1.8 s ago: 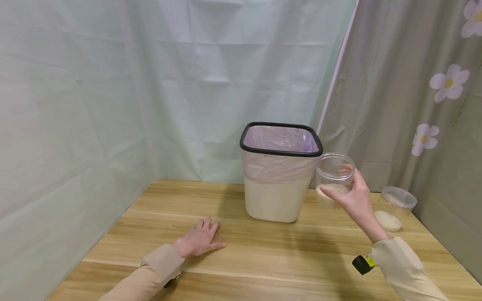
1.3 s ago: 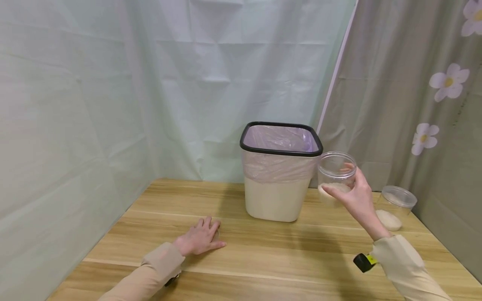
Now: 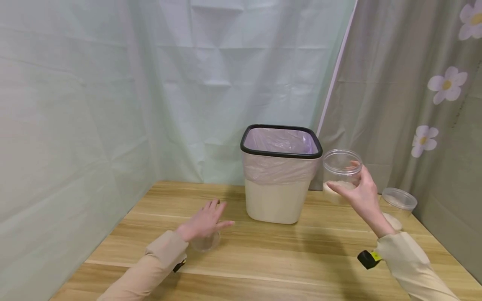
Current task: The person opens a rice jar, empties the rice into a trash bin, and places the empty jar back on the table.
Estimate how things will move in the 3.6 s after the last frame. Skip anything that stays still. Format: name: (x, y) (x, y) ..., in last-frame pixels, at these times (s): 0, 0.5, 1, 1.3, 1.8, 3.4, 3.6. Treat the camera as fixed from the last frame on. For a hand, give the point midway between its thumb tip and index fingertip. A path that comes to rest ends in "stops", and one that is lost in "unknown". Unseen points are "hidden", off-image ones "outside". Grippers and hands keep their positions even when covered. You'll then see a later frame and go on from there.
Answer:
left hand: (221, 214) (222, 201) (222, 186) (222, 175) (226, 157) (241, 135) unknown

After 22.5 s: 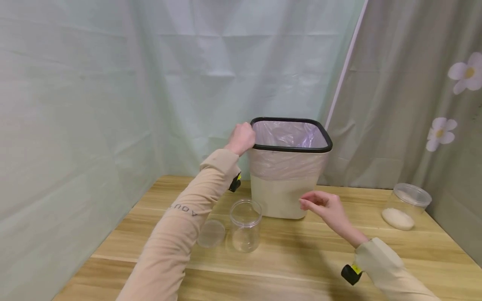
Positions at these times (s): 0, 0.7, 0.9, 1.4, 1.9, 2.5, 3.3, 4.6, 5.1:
right hand: (294, 202) (333, 178) (338, 173) (350, 173) (368, 173) (391, 176) (399, 180) (395, 188) (394, 189)

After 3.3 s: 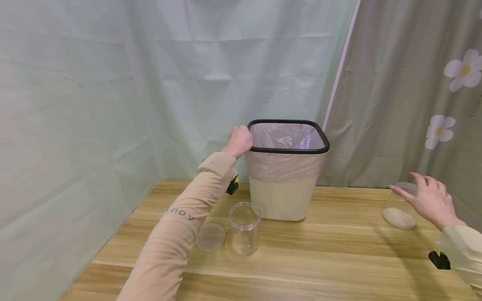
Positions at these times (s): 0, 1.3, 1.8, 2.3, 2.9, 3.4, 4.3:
lidded clear plastic rice jar: (405, 206) (405, 205) (405, 205) (405, 207) (402, 210) (400, 211) (380, 199)
right hand: (397, 180) (394, 187) (393, 188) (392, 190) (389, 193) (387, 195) (366, 183)

